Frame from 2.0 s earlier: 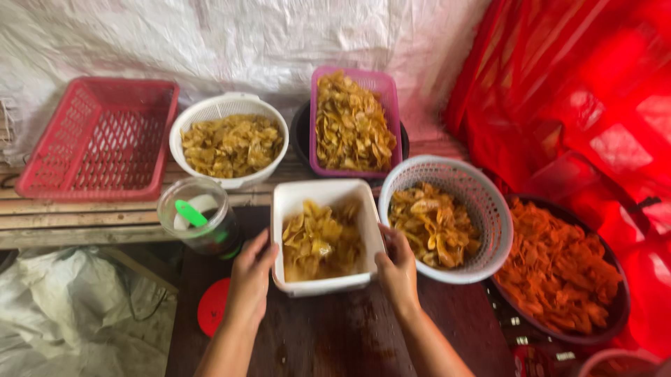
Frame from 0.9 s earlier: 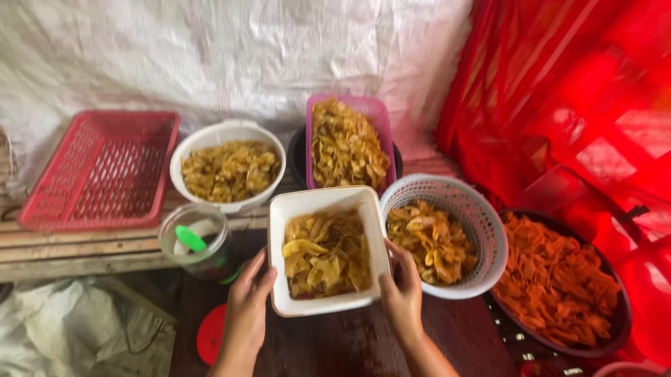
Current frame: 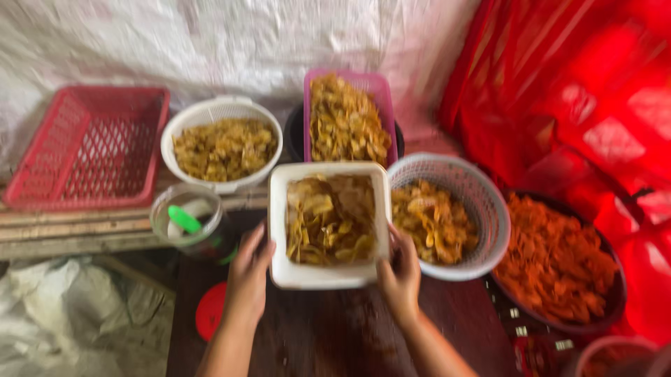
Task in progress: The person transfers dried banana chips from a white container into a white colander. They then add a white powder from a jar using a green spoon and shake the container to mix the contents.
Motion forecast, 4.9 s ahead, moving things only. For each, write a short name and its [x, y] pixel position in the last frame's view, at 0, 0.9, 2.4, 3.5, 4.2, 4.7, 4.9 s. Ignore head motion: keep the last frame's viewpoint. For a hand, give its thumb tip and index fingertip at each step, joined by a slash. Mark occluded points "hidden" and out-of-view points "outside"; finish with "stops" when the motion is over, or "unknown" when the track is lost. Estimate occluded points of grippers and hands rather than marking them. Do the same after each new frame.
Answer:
white square plastic cracker tub: [329, 225] [330, 232] [328, 224] [469, 123] [496, 158] [509, 167] [518, 175]
left hand: [273, 249]/[271, 229] [277, 243]/[273, 223] [277, 244]/[274, 226] [370, 183]/[367, 168] [377, 212]/[373, 199] stops
right hand: [385, 263]/[391, 227] [385, 255]/[387, 223] [381, 260]/[382, 227] [540, 160]/[556, 124] [526, 206]/[532, 203] [552, 219]/[559, 222] [554, 221]/[564, 224]

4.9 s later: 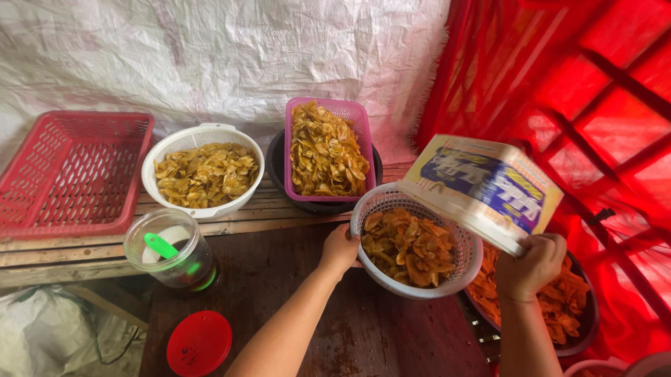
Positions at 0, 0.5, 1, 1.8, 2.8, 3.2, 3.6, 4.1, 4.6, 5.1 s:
white square plastic cracker tub: [482, 192] [481, 192] [483, 190] [491, 185] [289, 255] [292, 261] [292, 263] [296, 261] stops
left hand: [359, 231]/[357, 222] [358, 231]/[356, 223] [359, 232]/[357, 223] [357, 231]/[354, 223] [248, 264]/[243, 265] [254, 264]/[247, 266] [254, 266]/[247, 269] [257, 263]/[251, 265] stops
right hand: [517, 234]/[525, 235] [521, 237]/[527, 240] [522, 237]/[528, 236] [534, 230]/[540, 234] [515, 234]/[552, 247] [460, 267]/[502, 263] [469, 272]/[504, 263] [471, 269]/[497, 259] [471, 269]/[493, 257] [512, 258]/[528, 255]

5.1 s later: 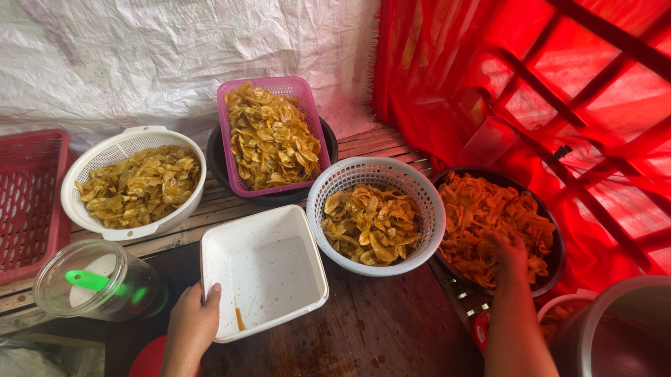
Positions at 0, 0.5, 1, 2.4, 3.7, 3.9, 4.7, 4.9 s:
white square plastic cracker tub: [263, 271] [263, 270] [257, 269] [264, 269] [264, 266] [262, 266] [246, 294] [246, 294]
clear plastic jar: [99, 282] [99, 282] [99, 282] [99, 282] [99, 282] [99, 282] [106, 284] [116, 285]
handful of banana chips: [501, 239] [398, 205] [263, 280] [263, 280] [263, 280] [263, 280] hidden hidden
handful of banana chips: hidden hidden hidden [470, 207] [535, 182] [474, 164] [252, 299] hidden
left hand: [216, 284]/[213, 286] [215, 276]/[215, 283] [208, 274]/[210, 272] [211, 278]/[207, 276] [213, 274]/[213, 275] [214, 273]/[216, 277] [64, 266]/[55, 266] [73, 268]/[75, 258]
right hand: [488, 233]/[504, 227] [398, 198]/[403, 173] [263, 252]/[263, 242] [449, 227]/[474, 206] [522, 187]/[542, 169] [469, 185]/[484, 150] [250, 258]/[255, 250] [186, 262]/[182, 248]

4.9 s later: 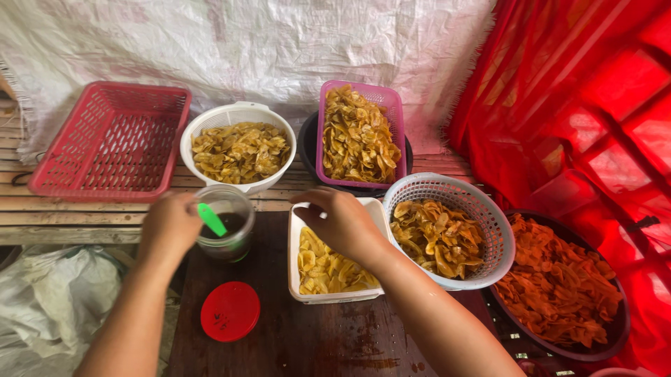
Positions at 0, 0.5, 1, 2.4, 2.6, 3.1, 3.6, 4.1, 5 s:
clear plastic jar: [222, 224] [255, 227] [260, 231] [261, 226] [262, 225] [252, 227] [261, 229] stops
green measuring spoon: [213, 221] [247, 209] hidden [260, 230] [265, 233] [271, 223] [338, 213] [368, 225] [267, 230]
left hand: [195, 202]/[195, 195] [239, 211]/[238, 203] [241, 216]/[240, 208] [249, 210]/[246, 206] [246, 208]/[245, 206] [232, 208]/[229, 200] [240, 209]/[237, 201] [244, 211]/[243, 202] [247, 210]/[246, 202]
right hand: [298, 213]/[295, 201] [254, 221]/[264, 219] [251, 237]/[242, 229] [274, 233]/[267, 229] [270, 230]/[263, 226] [309, 211]/[303, 209] [388, 211]/[380, 207] [405, 243]/[398, 230] [283, 218]/[278, 212]

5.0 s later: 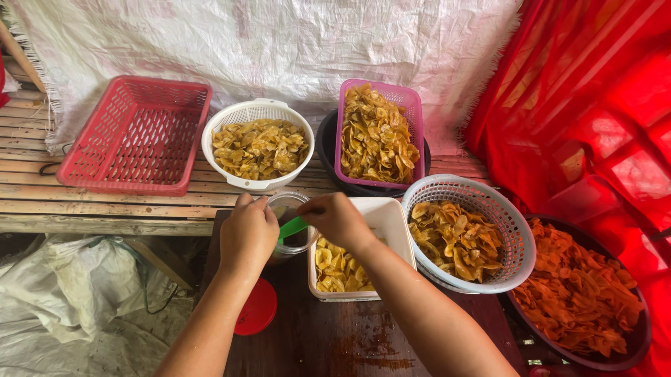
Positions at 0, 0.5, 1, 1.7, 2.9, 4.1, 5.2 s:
white square plastic cracker tub: [360, 248] [360, 248] [360, 248] [360, 248] [359, 219] [351, 238] [352, 223]
clear plastic jar: [285, 226] [292, 226] [300, 223] [269, 227] [248, 220] stops
green measuring spoon: [290, 227] [330, 216] [405, 229] [269, 208] stops
left hand: [268, 206]/[266, 199] [268, 206]/[267, 199] [267, 205]/[265, 197] [234, 206]/[234, 201] [305, 232]/[298, 210] [301, 235]/[294, 220] [300, 241]/[300, 226]
right hand: [303, 216]/[297, 210] [371, 209]/[364, 205] [425, 250]/[418, 238] [335, 218]/[332, 193] [405, 234]/[419, 204] [404, 245]/[408, 215] [406, 255]/[411, 225]

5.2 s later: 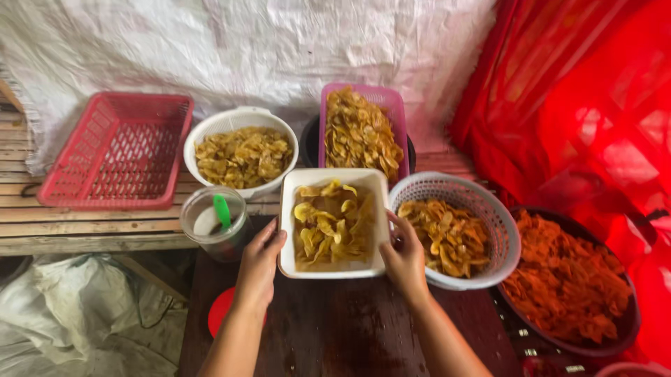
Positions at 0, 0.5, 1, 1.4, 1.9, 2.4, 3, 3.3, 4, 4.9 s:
white square plastic cracker tub: [334, 223] [339, 209] [341, 213] [343, 226] [343, 227] [338, 228] [336, 225] [338, 222] [338, 198] [343, 196]
left hand: [284, 244]/[285, 229] [287, 226]/[290, 211] [289, 229]/[293, 217] [288, 229]/[286, 215] [288, 229]/[285, 217] [284, 232]/[282, 217] [285, 243]/[286, 229] [285, 228]/[286, 216] [289, 211]/[292, 200] [284, 211]/[284, 198]
right hand: [388, 252]/[392, 221] [393, 239]/[396, 209] [394, 244]/[398, 216] [394, 237]/[399, 207] [393, 237]/[398, 208] [390, 238]/[394, 211] [388, 252]/[391, 224] [386, 231]/[387, 203] [388, 218]/[393, 193] [393, 213]/[396, 184]

